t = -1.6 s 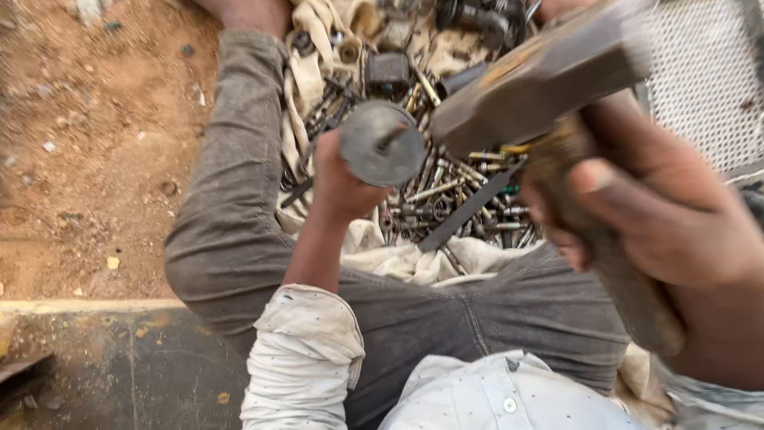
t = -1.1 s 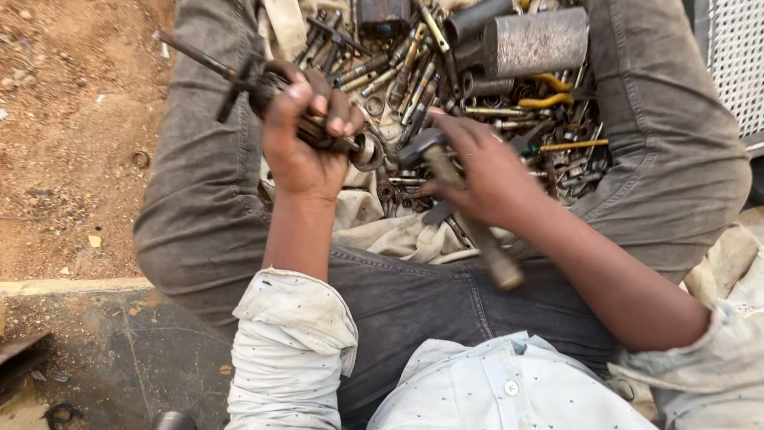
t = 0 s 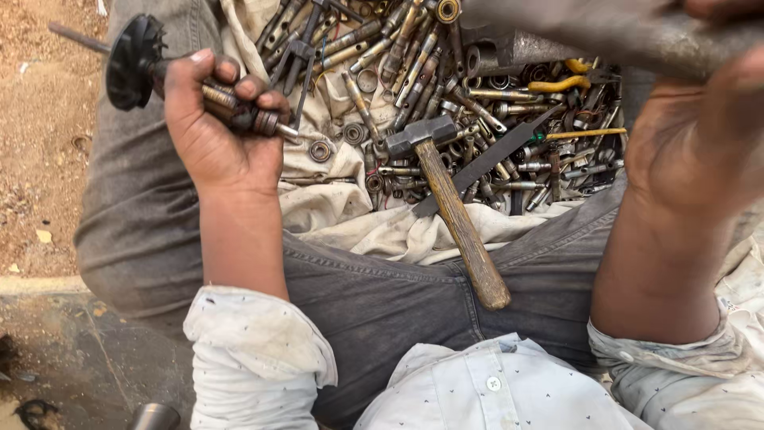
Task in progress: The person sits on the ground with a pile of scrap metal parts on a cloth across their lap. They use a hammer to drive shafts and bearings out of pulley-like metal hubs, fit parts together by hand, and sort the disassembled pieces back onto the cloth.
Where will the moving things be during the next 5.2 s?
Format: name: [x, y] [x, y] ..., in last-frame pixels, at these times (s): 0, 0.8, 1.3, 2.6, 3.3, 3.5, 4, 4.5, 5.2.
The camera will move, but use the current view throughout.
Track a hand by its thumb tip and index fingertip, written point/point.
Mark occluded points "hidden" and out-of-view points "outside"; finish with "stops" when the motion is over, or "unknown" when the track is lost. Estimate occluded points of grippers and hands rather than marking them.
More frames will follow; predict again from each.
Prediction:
wooden-handled hammer: [444, 191] [444, 191] [444, 191] [444, 191] [444, 191] [444, 191] [444, 191] [441, 191] [617, 248]
motor armature with black fan disc: [197, 86] [248, 71] [277, 102] [297, 108] [321, 93] [324, 90] [315, 89] [318, 88] [328, 72]
hollow steel pipe: [609, 33] [349, 174] [344, 130] [354, 131] [374, 116] [378, 119] [372, 121] [376, 117] [382, 101]
steel shaft with brass-coloured bearing: hidden hidden hidden [567, 67] [475, 186] [432, 151] [375, 117] [380, 112] [388, 94]
left hand: [196, 56]/[203, 67] [308, 83]/[257, 54] [324, 143]/[311, 82] [348, 160]/[342, 99] [362, 149]/[350, 86] [366, 149]/[356, 90] [362, 147]/[347, 87] [366, 146]/[348, 80] [371, 131]/[348, 61]
right hand: [614, 87]/[659, 41] [333, 189]/[323, 156] [336, 151]/[335, 102] [560, 93]/[549, 61] [586, 201]/[553, 161] [474, 163]/[456, 114] [382, 174]/[398, 94] [423, 183]/[447, 117] [597, 232]/[587, 168]

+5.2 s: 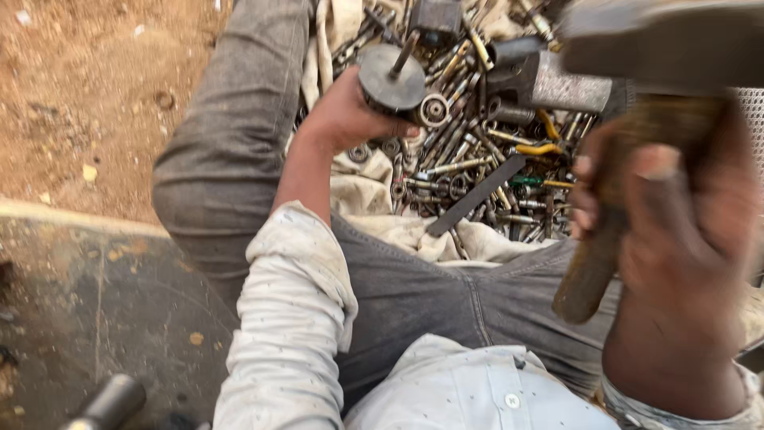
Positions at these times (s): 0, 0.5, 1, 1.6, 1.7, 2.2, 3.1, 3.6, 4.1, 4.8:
wooden-handled hammer: [645, 137] [597, 138] [547, 137] [484, 169] [483, 163] [493, 183] [465, 204] stops
motor armature with black fan disc: [390, 84] [385, 80] [395, 94] [382, 86] [381, 82] [383, 95] [393, 106] [327, 69] [342, 87] [362, 111]
hollow steel pipe: [427, 115] [424, 106] [437, 124] [416, 112] [417, 114] [421, 126] [432, 142] [594, 130] [416, 123] [382, 124]
left hand: [414, 135]/[406, 80] [413, 130]/[407, 75] [412, 139]/[403, 87] [410, 135]/[404, 82] [405, 134]/[397, 80] [409, 150]/[404, 89] [428, 162]/[422, 96] [392, 76]/[372, 65] unknown
right hand: [626, 146]/[615, 116] [581, 122]/[570, 94] [523, 123]/[535, 82] [463, 167]/[481, 137] [453, 155]/[477, 105] [484, 179]/[501, 134] [432, 193]/[473, 98] [518, 119]/[555, 96] [388, 147]/[398, 116] [379, 146]/[391, 112]

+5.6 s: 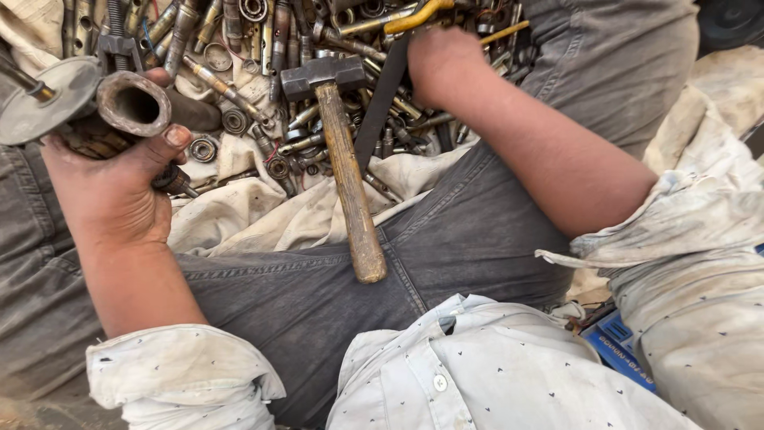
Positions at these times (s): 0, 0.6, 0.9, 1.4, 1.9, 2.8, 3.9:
wooden-handled hammer: [343, 149] [343, 149] [343, 149] [343, 149] [343, 149] [343, 149] [232, 231]
motor armature with black fan disc: [84, 125] [109, 107] [132, 91] [157, 86] [146, 88] [138, 94] [148, 91]
hollow steel pipe: [149, 107] [172, 81] [202, 74] [226, 76] [215, 76] [210, 89] [209, 89]
steel shaft with open ball bearing: hidden [443, 51] [265, 90] [216, 108] [164, 98] [211, 78] [216, 76]
left hand: [192, 136]/[118, 77] [206, 117]/[141, 55] [222, 112]/[143, 60] [241, 119]/[173, 56] [231, 117]/[162, 58] [227, 121]/[148, 60] [234, 119]/[162, 56]
right hand: [429, 90]/[432, 57] [461, 44]/[443, 26] [394, 79]/[349, 39] [248, 90]/[233, 46] [211, 124]/[154, 72] [235, 106]/[194, 52] [242, 186]/[211, 73]

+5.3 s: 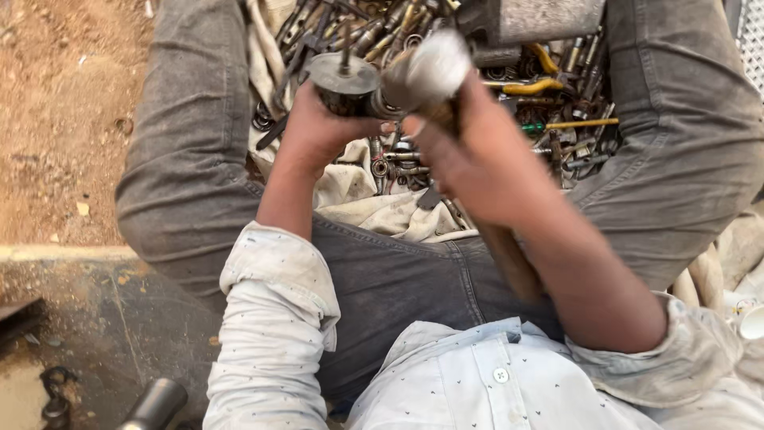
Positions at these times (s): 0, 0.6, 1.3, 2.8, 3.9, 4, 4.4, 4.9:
wooden-handled hammer: [454, 143] [482, 134] [522, 137] [466, 195] [466, 195] [466, 195] [464, 164] outside
motor armature with black fan disc: [343, 86] [342, 83] [339, 79] [250, 15] [273, 77] [294, 79] [344, 72] [374, 55]
left hand: [389, 125]/[365, 80] [388, 124]/[361, 74] [386, 122]/[364, 70] [316, 42]/[301, 28] [380, 63]/[364, 41] [384, 63]/[367, 40] [398, 60]/[381, 29] [420, 54]/[402, 16]
right hand: [421, 126]/[430, 78] [433, 116]/[448, 70] [453, 125]/[460, 106] [336, 116]/[340, 69] [339, 112]/[329, 46] [376, 116]/[368, 34] [436, 157]/[436, 115] outside

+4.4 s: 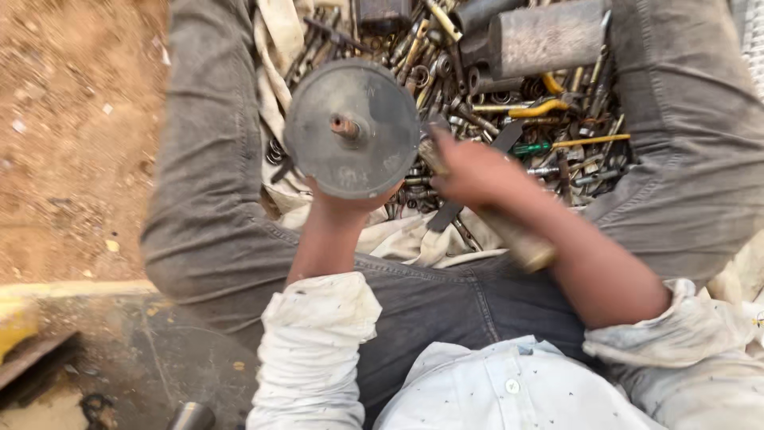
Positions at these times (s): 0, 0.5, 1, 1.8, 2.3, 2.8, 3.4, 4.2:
wooden-handled hammer: [472, 191] outside outside [544, 217] [577, 137] [592, 123] [463, 181] [458, 153]
motor armature with black fan disc: [352, 131] [376, 121] [348, 119] [369, 116] [363, 121] [371, 123] [373, 124] [257, 104]
left hand: [403, 117]/[385, 92] [423, 110]/[405, 81] [411, 102]/[391, 81] [415, 107]/[395, 70] [413, 110]/[402, 81] [415, 116]/[392, 80] [429, 138]/[404, 105] [232, 65]/[254, 81]
right hand: [444, 182]/[442, 140] outside/[713, 61] [758, 196]/outside [518, 222]/[543, 138] [641, 164]/[665, 139] [619, 202]/[620, 125] [442, 197]/[453, 124] [414, 164]/[421, 122]

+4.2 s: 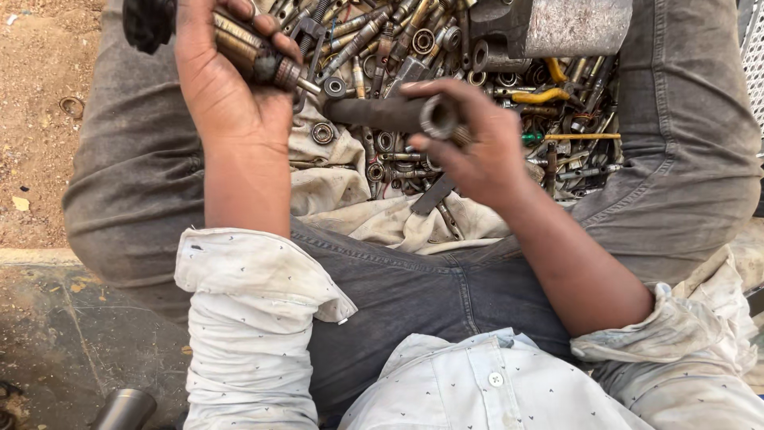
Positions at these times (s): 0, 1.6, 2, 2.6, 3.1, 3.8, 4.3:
wooden-handled hammer: [463, 137] [463, 137] [463, 137] [463, 137] [457, 104] [595, 107] [620, 115]
motor armature with black fan disc: [227, 38] [293, 24] [292, 16] [269, 50] stops
hollow steel pipe: [388, 113] [375, 122] [355, 120] [341, 118] [360, 124] [355, 121] [358, 118]
left hand: outside/[224, 8] [317, 13]/outside [300, 47]/[252, 5] [382, 147]/[375, 102] [395, 131]/[400, 90] [386, 128]/[393, 89] [389, 128]/[395, 98]
right hand: [410, 139]/[425, 90] [382, 153]/[395, 100] [355, 153]/[365, 71] [494, 136]/[501, 103] [458, 146]/[457, 108] [549, 135]/[566, 110] [450, 127]/[457, 104]

